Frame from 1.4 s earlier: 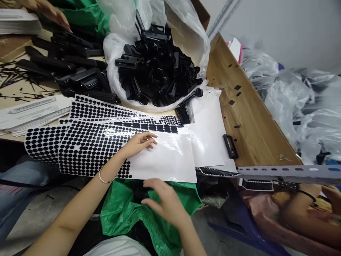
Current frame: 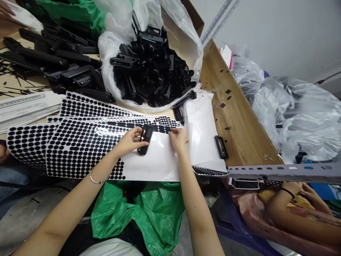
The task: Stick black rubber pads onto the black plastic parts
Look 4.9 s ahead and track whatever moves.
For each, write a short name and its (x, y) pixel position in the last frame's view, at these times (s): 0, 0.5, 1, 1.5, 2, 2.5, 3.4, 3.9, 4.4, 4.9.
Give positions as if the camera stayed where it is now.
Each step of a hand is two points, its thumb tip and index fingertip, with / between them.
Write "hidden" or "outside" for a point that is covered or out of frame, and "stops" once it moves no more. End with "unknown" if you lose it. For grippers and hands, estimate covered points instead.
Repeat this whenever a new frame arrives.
black plastic part: (144, 139) (149, 145) (145, 147) (146, 147) (146, 147) (146, 148) (145, 150) (146, 145) (144, 137) (144, 135)
left hand: (149, 143)/(143, 135) (151, 146)/(154, 138) (149, 142)/(153, 139) (148, 142)/(153, 140) (149, 143)/(154, 141) (149, 143)/(154, 141) (149, 145)/(153, 142) (149, 139)/(150, 137) (146, 130)/(141, 129) (147, 131)/(140, 128)
right hand: (169, 131)/(169, 131) (163, 137)/(163, 142) (159, 141)/(159, 144) (159, 142)/(159, 146) (158, 142)/(158, 146) (158, 143)/(158, 146) (151, 146)/(154, 139) (162, 121)/(160, 119) (158, 120)/(159, 122) (148, 138)/(149, 139)

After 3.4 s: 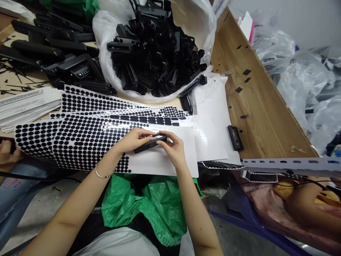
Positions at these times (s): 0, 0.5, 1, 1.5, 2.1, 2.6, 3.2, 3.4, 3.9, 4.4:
black plastic part: (151, 144) (152, 139) (148, 130) (149, 128) (148, 127) (148, 129) (172, 145) hidden hidden hidden
left hand: (155, 138)/(159, 135) (154, 132)/(155, 131) (150, 123)/(146, 122) (151, 124)/(144, 121) (150, 124)/(143, 121) (151, 126)/(142, 122) (150, 124)/(150, 123) (148, 120)/(148, 122) (154, 130)/(155, 132) (154, 130)/(156, 132)
right hand: (157, 140)/(159, 132) (168, 112)/(166, 111) (163, 112)/(164, 113) (153, 131)/(154, 133) (152, 128)/(153, 131) (150, 129)/(157, 136) (167, 147)/(169, 138) (143, 205)/(142, 186) (171, 99)/(171, 89) (178, 96)/(174, 88)

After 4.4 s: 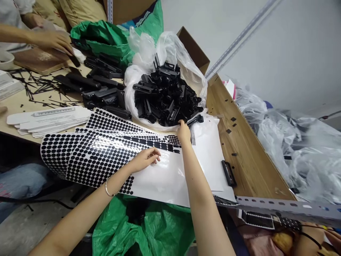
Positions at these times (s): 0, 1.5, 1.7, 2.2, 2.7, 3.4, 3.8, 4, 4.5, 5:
black rubber pad: hidden hidden hidden hidden hidden hidden (180, 154) (183, 152) (163, 157) (161, 158)
left hand: (159, 156)/(160, 157) (154, 150)/(152, 143) (158, 156)/(155, 150) (158, 156)/(155, 150) (157, 157)/(155, 150) (158, 156)/(155, 150) (158, 156)/(155, 150) (157, 157)/(155, 148) (153, 153)/(150, 147) (155, 155)/(152, 147)
right hand: (180, 129)/(177, 121) (159, 153)/(160, 155) (162, 153)/(162, 154) (162, 153)/(161, 153) (161, 152)/(165, 155) (181, 154)/(177, 151) (183, 150)/(182, 152) (188, 153)/(183, 152) (166, 158)/(162, 158) (162, 159)/(165, 161)

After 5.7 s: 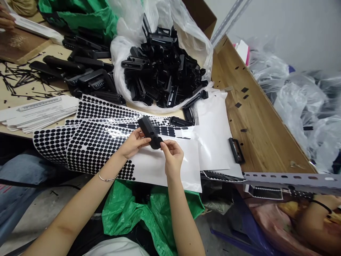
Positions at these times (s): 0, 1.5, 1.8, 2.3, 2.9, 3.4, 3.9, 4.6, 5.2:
black plastic part: (150, 132) (150, 134) (152, 136) (157, 136) (157, 134) (154, 134) (154, 134) (170, 145) hidden
black rubber pad: (159, 141) (158, 142) (160, 143) (188, 139) hidden hidden hidden hidden hidden
left hand: (152, 139)/(150, 131) (154, 141)/(151, 134) (155, 143)/(152, 135) (155, 139)/(156, 132) (157, 143)/(157, 134) (156, 139)/(155, 133) (157, 143)/(156, 135) (157, 146)/(161, 140) (152, 132)/(156, 137)
right hand: (161, 142)/(163, 144) (160, 144)/(161, 150) (161, 145)/(161, 151) (189, 140)/(191, 142) (184, 133)/(183, 133) (181, 126)/(187, 121) (155, 146)/(157, 138) (177, 154)/(177, 154) (144, 207)/(140, 187)

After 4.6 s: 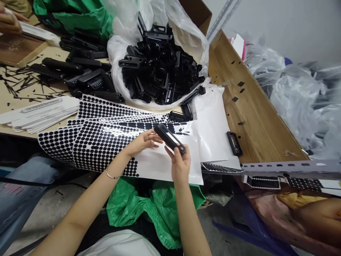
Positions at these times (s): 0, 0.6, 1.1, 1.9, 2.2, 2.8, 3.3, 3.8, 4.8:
black plastic part: (178, 117) (178, 117) (176, 115) (143, 128) (145, 131) (154, 133) (156, 137) (157, 138) (159, 140)
left hand: (156, 141)/(161, 135) (152, 127)/(156, 133) (152, 127)/(154, 130) (139, 121)/(143, 125) (144, 123)/(146, 127) (154, 134)/(153, 129) (160, 141)/(158, 136) (160, 142)/(158, 137) (163, 147)/(159, 141)
right hand: (176, 148)/(176, 148) (147, 200)/(142, 182) (177, 118)/(176, 110) (154, 136)/(150, 135) (153, 137)/(149, 133) (156, 137)/(152, 140) (161, 136)/(161, 139) (159, 137)/(160, 139) (164, 136)/(166, 131)

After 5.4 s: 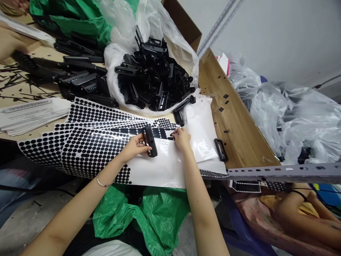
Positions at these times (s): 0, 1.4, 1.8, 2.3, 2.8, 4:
left hand: (154, 148)/(151, 137) (155, 154)/(152, 143) (155, 154)/(151, 145) stops
right hand: (173, 133)/(173, 134) (156, 141)/(153, 143) (155, 140)/(153, 142) (156, 141)/(154, 142) (156, 140)/(154, 143) (155, 142)/(154, 146)

